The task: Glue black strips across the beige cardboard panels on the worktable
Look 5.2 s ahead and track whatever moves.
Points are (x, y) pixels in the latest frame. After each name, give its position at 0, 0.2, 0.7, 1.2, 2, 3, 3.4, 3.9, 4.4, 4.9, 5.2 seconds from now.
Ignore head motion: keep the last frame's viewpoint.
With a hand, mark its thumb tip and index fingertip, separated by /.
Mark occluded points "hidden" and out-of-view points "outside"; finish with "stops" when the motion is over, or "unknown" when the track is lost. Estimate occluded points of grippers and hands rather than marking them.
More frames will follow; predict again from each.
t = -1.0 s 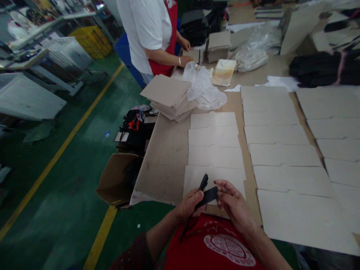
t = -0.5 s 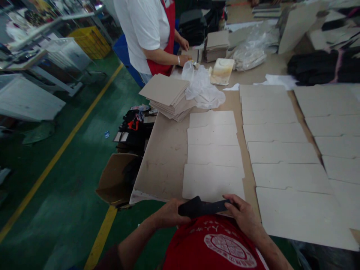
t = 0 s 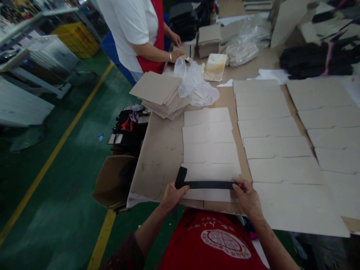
bunch of black strips: (179, 181) (180, 183) (179, 183) (179, 180) (180, 178) (178, 180) (179, 182) (180, 177) (180, 177) (182, 176) (187, 177)
left hand: (188, 187)/(185, 189) (188, 188)/(185, 187) (188, 187)/(186, 186) (188, 184)/(185, 182) (188, 182)/(185, 181) (187, 183)/(185, 183) (185, 185)/(184, 184) (185, 181)/(182, 179) (185, 180)/(181, 179) (185, 181)/(182, 177) (188, 181)/(186, 180)

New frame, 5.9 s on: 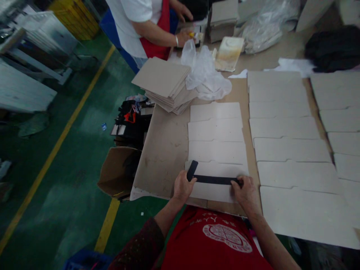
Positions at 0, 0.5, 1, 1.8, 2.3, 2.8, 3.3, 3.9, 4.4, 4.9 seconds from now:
bunch of black strips: (191, 173) (181, 177) (142, 183) (126, 181) (174, 190) (179, 189) (184, 185) (185, 171) (189, 151) (191, 149)
black strip: (217, 180) (213, 183) (175, 188) (161, 186) stops
black strip: hidden hidden hidden hidden hidden hidden (195, 187) (210, 176) (217, 159) (219, 155)
beige cardboard panel: (217, 178) (212, 184) (174, 189) (160, 187) stops
left hand: (194, 179)/(190, 177) (184, 182)/(180, 178) (149, 185)/(145, 183) (137, 182)/(132, 181) (181, 201)/(179, 193) (187, 195)/(182, 188) (189, 192)/(190, 192) (191, 183)/(192, 180) (190, 159)/(192, 158) (192, 155)/(193, 154)
right hand: (234, 181)/(238, 180) (239, 196)/(244, 194) (198, 202)/(198, 199) (186, 197)/(185, 192) (186, 178)/(185, 174) (188, 187)/(185, 177) (201, 184)/(202, 180) (240, 167)/(242, 168) (242, 158)/(243, 159) (241, 155)/(243, 155)

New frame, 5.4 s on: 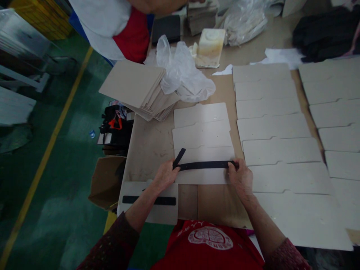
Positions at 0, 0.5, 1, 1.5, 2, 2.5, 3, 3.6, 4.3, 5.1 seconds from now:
bunch of black strips: (177, 160) (177, 159) (177, 160) (178, 170) (177, 164) (178, 163) (178, 163) (182, 163) (182, 159) (184, 159)
left hand: (179, 168)/(179, 163) (178, 166)/(179, 163) (179, 167)/(179, 163) (179, 173)/(180, 171) (178, 167)/(178, 167) (178, 167)/(178, 165) (178, 166)/(178, 165) stops
right hand: (231, 164)/(232, 162) (230, 163)/(232, 161) (229, 164)/(231, 161) (228, 165)/(228, 162) (228, 165)/(229, 163) (228, 165)/(229, 163) (228, 165)/(229, 162) (228, 165)/(228, 163) (223, 164)/(228, 163) (222, 163)/(227, 162)

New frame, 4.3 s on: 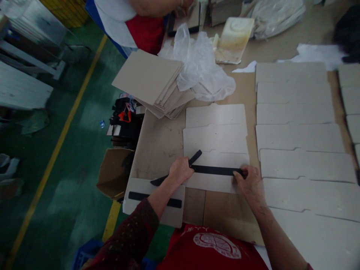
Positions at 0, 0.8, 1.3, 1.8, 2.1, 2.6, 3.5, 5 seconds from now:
bunch of black strips: (191, 161) (193, 161) (188, 163) (188, 163) (149, 172) (92, 238) (184, 214) (201, 203)
black strip: (217, 170) (217, 170) (217, 172) (224, 176) (203, 176) (156, 205) stops
beige cardboard panel: (217, 171) (217, 171) (217, 174) (224, 181) (201, 182) (154, 209) (156, 204) (156, 204)
left hand: (191, 170)/(189, 166) (194, 167)/(189, 165) (189, 173)/(183, 164) (193, 175)/(191, 173) (155, 186)/(154, 175) (124, 203)/(118, 196) (202, 197)/(205, 204) (217, 187)/(219, 189)
right hand: (236, 172)/(241, 170) (236, 171)/(240, 170) (242, 176)/(251, 172) (260, 184)/(264, 180) (232, 191)/(237, 182) (177, 211)/(181, 203) (204, 187)/(200, 172) (218, 180)/(214, 170)

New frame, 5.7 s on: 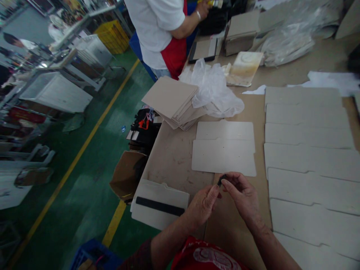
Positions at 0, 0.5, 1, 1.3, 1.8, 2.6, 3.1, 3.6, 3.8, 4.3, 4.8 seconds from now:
bunch of black strips: (217, 189) (205, 200) (189, 163) (190, 151) (192, 148) (192, 149) (192, 149) (192, 149) (192, 149) (192, 152) (192, 148)
black strip: hidden (219, 186) (219, 167) (222, 156) stops
left hand: (216, 187)/(221, 200) (215, 184)/(219, 195) (196, 172)/(195, 174) (197, 157)/(196, 158) (199, 154)/(199, 154) (199, 153)/(199, 152) (199, 153)/(199, 152) (199, 153)/(198, 152) (199, 153)/(199, 152) (196, 156)/(198, 156) (196, 154)/(196, 153)
right hand: (223, 181)/(225, 178) (225, 188)/(223, 185) (242, 165)/(245, 167) (246, 156)/(249, 158) (246, 154)/(251, 154) (246, 154)/(250, 153) (246, 154)/(250, 153) stops

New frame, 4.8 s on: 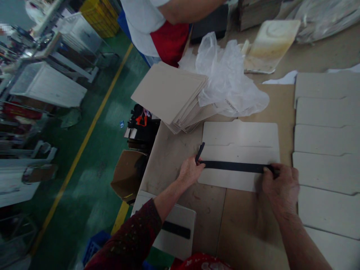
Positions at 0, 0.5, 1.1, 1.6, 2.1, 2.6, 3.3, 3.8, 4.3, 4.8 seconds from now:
bunch of black strips: (198, 157) (198, 157) (198, 156) (205, 157) (204, 156) (204, 155) (189, 172) (131, 210) (146, 185) (208, 149)
black strip: (235, 167) (234, 167) (236, 167) (240, 167) (242, 163) (238, 166) (242, 188) (150, 266) outside outside
beige cardboard panel: (237, 167) (237, 167) (237, 167) (237, 167) (237, 167) (236, 168) (240, 182) (166, 248) outside outside
left hand: (203, 165)/(203, 163) (203, 164)/(202, 162) (202, 164)/(201, 162) (204, 162)/(205, 162) (209, 163)/(206, 163) (209, 164)/(204, 161) (203, 170)/(199, 169) (143, 219)/(137, 221) (152, 188)/(153, 185) (205, 156)/(205, 142)
right hand: (266, 170)/(271, 166) (266, 170)/(271, 165) (266, 170)/(270, 166) (267, 170)/(266, 166) (260, 167)/(266, 166) (260, 168)/(266, 167) (275, 180)/(279, 180) (211, 231)/(210, 223) (235, 191)/(236, 189) (257, 156)/(266, 149)

